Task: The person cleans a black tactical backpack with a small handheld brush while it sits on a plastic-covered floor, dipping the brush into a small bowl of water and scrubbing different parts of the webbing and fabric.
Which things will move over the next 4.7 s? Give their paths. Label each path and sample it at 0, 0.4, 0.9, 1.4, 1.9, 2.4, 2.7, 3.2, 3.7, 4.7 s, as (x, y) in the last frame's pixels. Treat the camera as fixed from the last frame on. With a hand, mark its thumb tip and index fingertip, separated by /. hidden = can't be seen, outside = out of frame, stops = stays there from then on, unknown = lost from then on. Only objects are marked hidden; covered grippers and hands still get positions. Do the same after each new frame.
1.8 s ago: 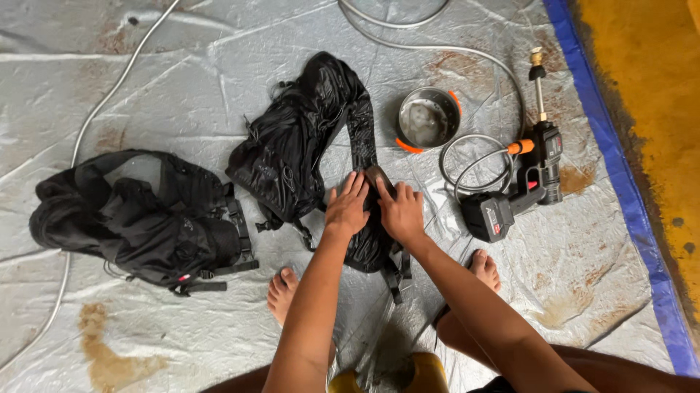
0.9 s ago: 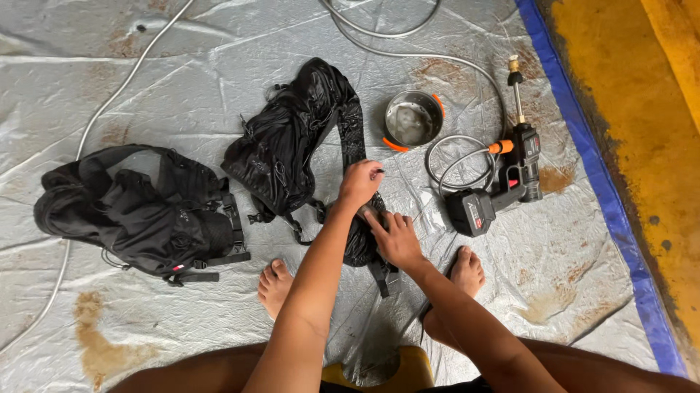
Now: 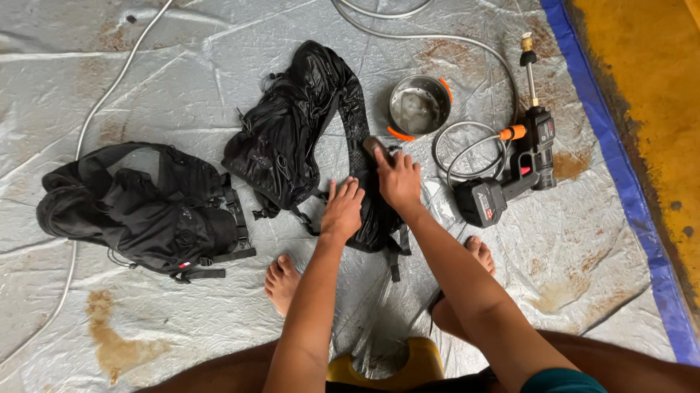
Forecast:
small brown scrub brush: (376, 151) (393, 163) (368, 138) (372, 146) (376, 176) (384, 209) (381, 183) (413, 136) (407, 106) (369, 183)
left hand: (360, 204)/(362, 192) (355, 210)/(363, 184) (368, 222)/(372, 190) (369, 223)/(371, 190) (369, 222)/(372, 189) (369, 223)/(371, 187) (368, 227)/(369, 193) (378, 201)/(382, 172) (396, 206)/(400, 184) (365, 228)/(365, 204)
right hand: (378, 170)/(374, 150) (399, 183)/(394, 162) (372, 161)/(368, 140) (380, 165)/(372, 146) (381, 196)/(373, 179) (388, 227)/(381, 210) (387, 202)/(389, 181) (412, 157)/(420, 137) (412, 120)/(412, 102) (385, 198)/(367, 185)

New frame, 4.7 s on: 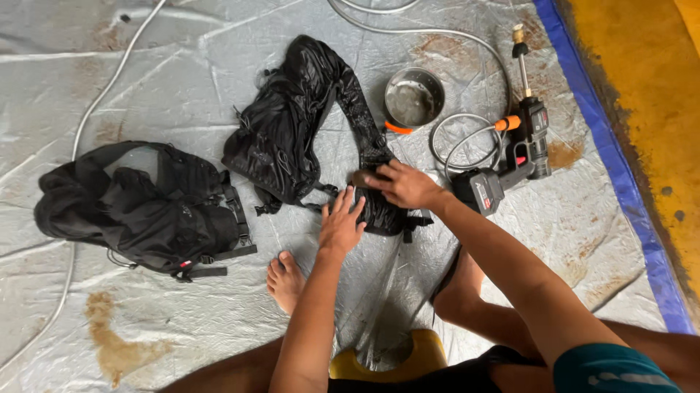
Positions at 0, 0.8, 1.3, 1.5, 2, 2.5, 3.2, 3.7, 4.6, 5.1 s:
small brown scrub brush: (367, 179) (365, 190) (368, 197) (359, 202) (358, 196) (357, 210) (382, 203) (380, 166) (393, 180) (394, 165)
left hand: (365, 224)/(363, 200) (362, 225)/(359, 211) (357, 245)/(358, 218) (359, 249)/(363, 221) (360, 257)/(362, 225) (360, 257)/(363, 225) (360, 248)/(350, 229) (385, 234)/(389, 209) (381, 232)/(378, 200) (382, 231)/(380, 202)
right hand: (383, 193)/(365, 181) (379, 204)/(364, 188) (383, 206)/(364, 197) (379, 210)/(361, 205) (372, 208)/(354, 192) (371, 224)/(357, 213) (391, 214)/(382, 194) (388, 182)/(377, 165) (398, 197)/(391, 175) (396, 186)/(391, 161)

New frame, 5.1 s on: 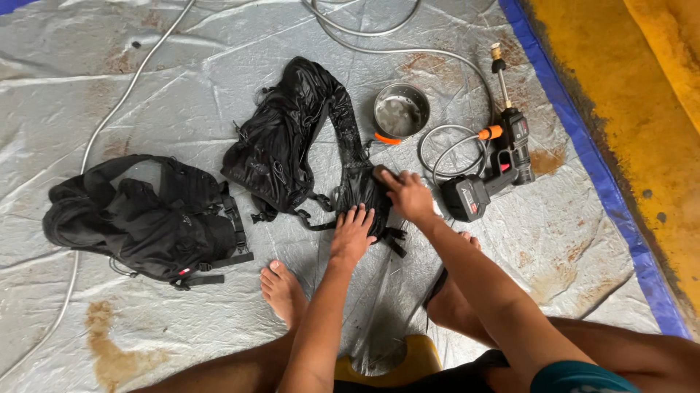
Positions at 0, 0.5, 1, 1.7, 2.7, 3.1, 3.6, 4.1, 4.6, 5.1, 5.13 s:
small brown scrub brush: (384, 175) (373, 173) (357, 183) (349, 181) (368, 179) (386, 179) (389, 184) (393, 189) (361, 173) (377, 160) (384, 162)
right hand: (387, 195)/(381, 171) (377, 195)/(371, 171) (362, 200)/(350, 179) (351, 193)/(340, 183) (374, 194)/(363, 181) (389, 196)/(383, 178) (390, 204)/(383, 183) (396, 209)/(388, 188) (368, 186)/(354, 172) (374, 178)/(377, 158) (378, 180)/(381, 159)

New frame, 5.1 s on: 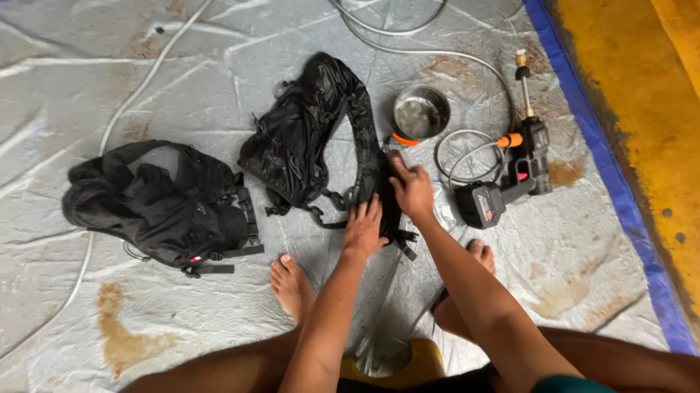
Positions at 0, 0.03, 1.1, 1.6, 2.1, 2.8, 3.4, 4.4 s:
small brown scrub brush: (395, 160) (402, 163) (418, 104) (387, 185) (399, 165) (393, 175) (392, 179) (386, 205)
left hand: (388, 240)/(380, 203) (388, 239)/(380, 201) (379, 209)/(381, 182) (375, 232)/(379, 207) (375, 234)/(378, 207) (375, 236)/(376, 208) (369, 240)/(375, 212) (369, 243)/(373, 216)
right hand: (391, 178)/(395, 158) (394, 181)/(399, 160) (419, 122)/(420, 100) (395, 197)/(386, 191) (403, 184)/(399, 163) (399, 189)/(390, 172) (394, 196)/(390, 179) (393, 222)/(381, 206)

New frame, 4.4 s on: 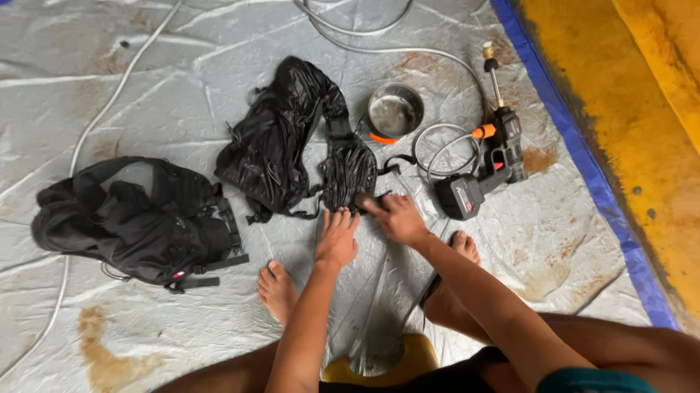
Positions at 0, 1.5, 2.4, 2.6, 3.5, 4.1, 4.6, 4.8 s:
small brown scrub brush: (369, 203) (367, 207) (367, 193) (369, 198) (362, 198) (357, 206) (356, 225) (365, 200)
left hand: (355, 242)/(357, 215) (346, 202)/(342, 198) (361, 217)/(364, 207) (338, 204)/(338, 171) (329, 216)/(341, 169) (314, 215)/(345, 177) stops
right hand: (377, 219)/(364, 204) (376, 217)/(364, 208) (362, 199)/(365, 180) (361, 202)/(361, 183) (357, 206)/(357, 187) (355, 216)/(354, 197) (354, 238)/(349, 220) (363, 211)/(363, 193)

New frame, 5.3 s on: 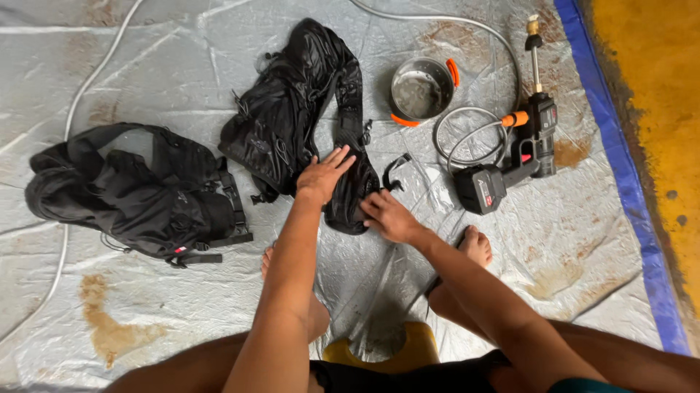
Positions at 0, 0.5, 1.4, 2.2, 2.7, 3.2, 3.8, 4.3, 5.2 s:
small brown scrub brush: (365, 211) (379, 192) (434, 99) (402, 95) (357, 135) (351, 160) (351, 163) (358, 157) (362, 163)
left hand: (319, 197)/(352, 158) (317, 193)/(351, 156) (343, 172)/(343, 151) (344, 161)/(345, 158) (353, 161)/(349, 157) (331, 165)/(341, 152) (335, 176)/(344, 156) (356, 170)/(351, 170) (352, 218)/(351, 193)
right hand: (363, 225)/(359, 205) (382, 205)/(379, 184) (433, 114)/(447, 95) (408, 92)/(411, 71) (354, 126)/(354, 113) (347, 169)/(342, 156) (346, 174)/(348, 160) (353, 163)/(354, 150) (358, 174)/(353, 166)

